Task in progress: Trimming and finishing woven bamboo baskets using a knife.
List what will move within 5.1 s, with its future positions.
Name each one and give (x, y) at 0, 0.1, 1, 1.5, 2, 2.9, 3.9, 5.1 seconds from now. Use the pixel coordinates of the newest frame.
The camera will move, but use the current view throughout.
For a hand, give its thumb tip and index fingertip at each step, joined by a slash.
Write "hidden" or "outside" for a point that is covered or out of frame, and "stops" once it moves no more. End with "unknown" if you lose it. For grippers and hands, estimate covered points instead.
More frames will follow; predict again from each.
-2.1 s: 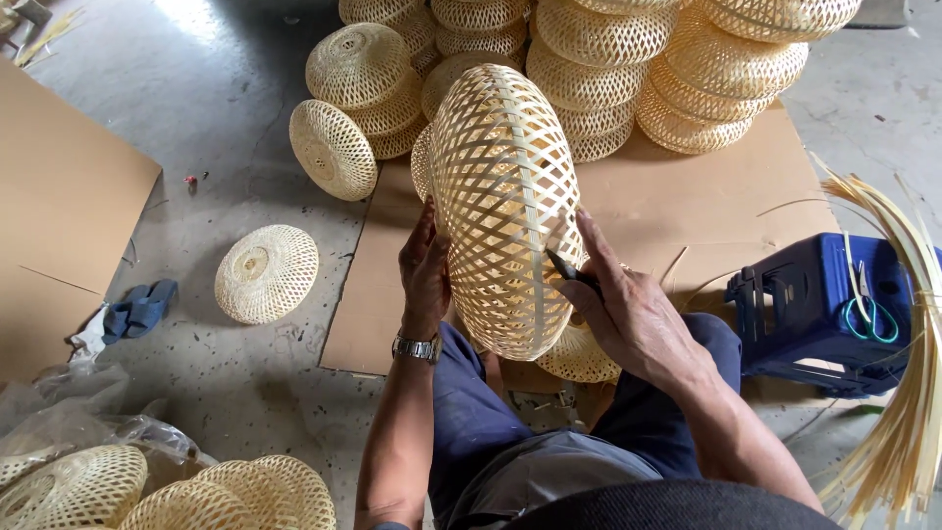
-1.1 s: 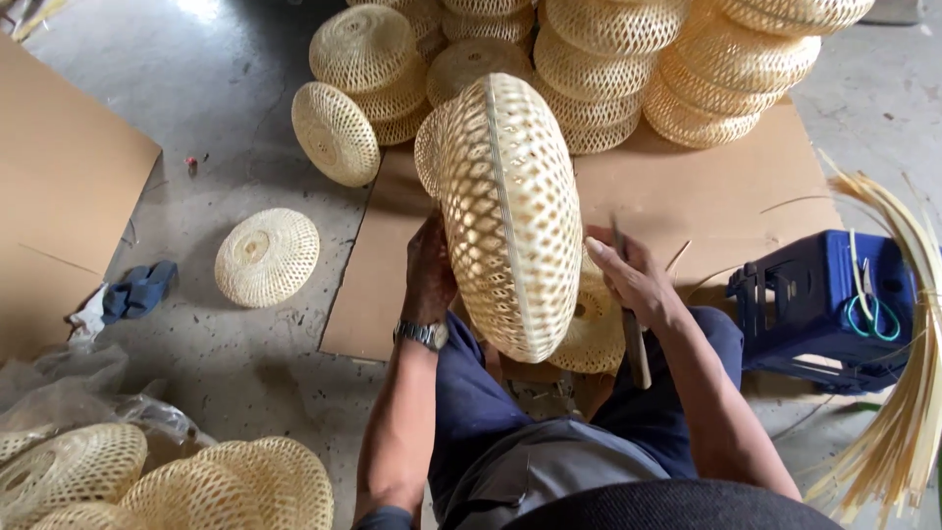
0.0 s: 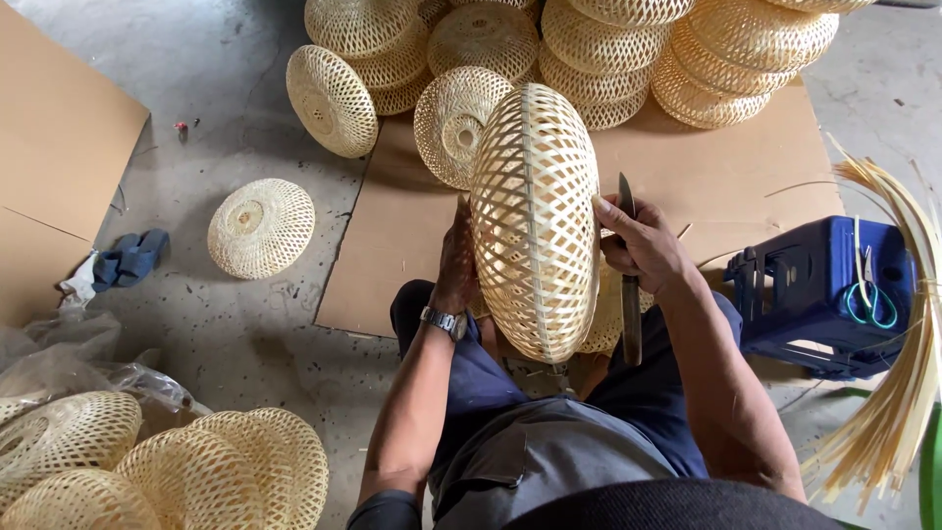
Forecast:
round woven bamboo basket: (534, 222) (531, 223) (531, 217) (558, 207) (488, 171) (444, 149) (470, 145) (441, 136)
long metal knife: (630, 269) (632, 274) (627, 276) (646, 269) (661, 301) hidden (674, 266) (593, 268)
left hand: (456, 210)/(491, 196) (452, 204)/(491, 194) (456, 211)/(483, 203) (493, 251)/(477, 188) (554, 279)/(472, 191) (558, 258)/(484, 193) (557, 276)/(498, 163) (551, 259)/(476, 192)
right hand: (604, 204)/(589, 210) (600, 211)/(584, 213) (599, 211)/(586, 219) (645, 200)/(626, 200) (668, 224)/(640, 248) (560, 265)/(561, 220) (589, 261)/(562, 224) (570, 254)/(625, 165)

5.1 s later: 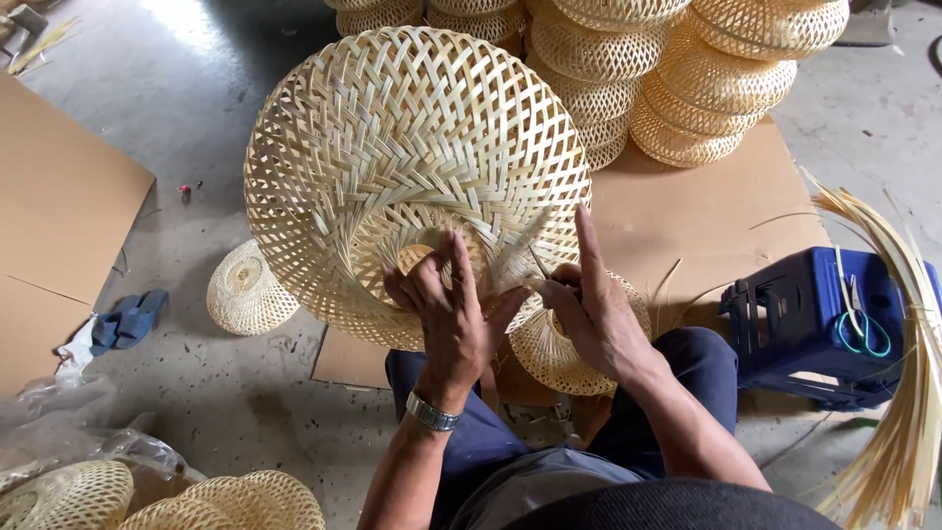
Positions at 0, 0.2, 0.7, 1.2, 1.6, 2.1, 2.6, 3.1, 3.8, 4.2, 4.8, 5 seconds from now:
round woven bamboo basket: (417, 188) (410, 191) (400, 207) (387, 205) (376, 215) (384, 227) (411, 210) (446, 218) (425, 205) (415, 204) (434, 213) (434, 216)
long metal knife: (567, 302) (556, 298) (620, 312) (546, 306) (546, 333) (578, 320) (625, 329) (594, 322) (600, 363) (593, 358) (586, 286) (589, 284)
left hand: (529, 295)/(451, 237) (528, 292)/(456, 240) (511, 292)/(434, 251) (499, 284)/(443, 252) (510, 291)/(452, 261) (495, 288)/(446, 262) (483, 256)/(400, 214) (469, 248)/(397, 199) (466, 240)/(381, 192) (454, 231)/(364, 195) (469, 239)/(381, 185) (471, 242)/(388, 188)
right hand: (544, 289)/(587, 205) (537, 287)/(566, 210) (601, 239)/(613, 197) (521, 287)/(536, 219) (510, 283)/(530, 218) (568, 259)/(577, 219) (608, 251)/(616, 223) (572, 271)/(563, 257) (599, 281)/(570, 283) (552, 295)/(552, 260) (536, 290)/(518, 262) (538, 289)/(522, 268)

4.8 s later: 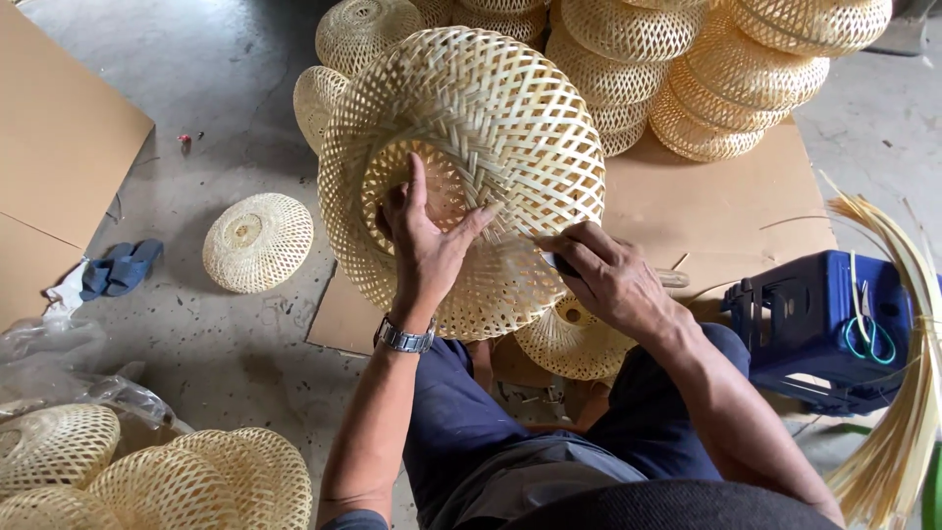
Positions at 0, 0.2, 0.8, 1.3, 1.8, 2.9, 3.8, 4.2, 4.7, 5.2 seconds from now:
round woven bamboo basket: (461, 183) (459, 186) (468, 194) (492, 192) (518, 232) (537, 257) (533, 259) (534, 258) (543, 267) (535, 265)
long metal knife: (611, 269) (614, 268) (613, 277) (624, 303) (633, 303) (622, 323) (624, 324) (622, 322) (639, 316) (638, 317)
left hand: (494, 212)/(407, 149) (496, 215)/(414, 153) (490, 214)/(423, 153) (461, 205)/(429, 155) (474, 227)/(447, 195) (457, 228)/(481, 219) (469, 236)/(493, 222) (469, 232)/(494, 218) (478, 243)/(500, 235) (463, 234)/(503, 241)
right hand: (558, 269)/(544, 240) (559, 270)/(546, 246) (572, 276)/(564, 255) (592, 272)/(593, 229) (616, 246)/(607, 230) (608, 256)/(587, 262) (597, 274)/(579, 258) (601, 267)/(580, 257) stops

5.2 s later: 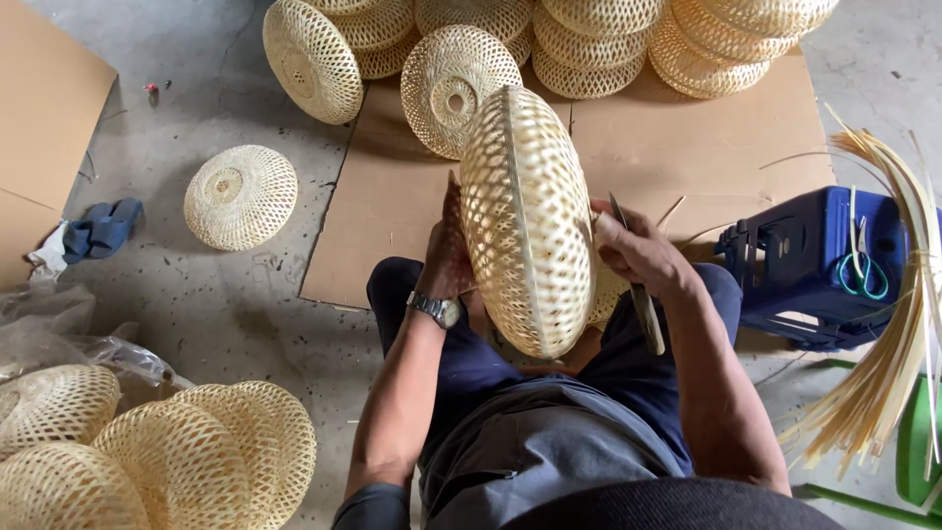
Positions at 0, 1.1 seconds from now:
round woven bamboo basket: (527, 222) (457, 152)
long metal knife: (634, 274) (604, 352)
left hand: (450, 191)/(493, 198) (469, 173)/(422, 133)
right hand: (599, 217)/(578, 207) (600, 276)/(579, 284)

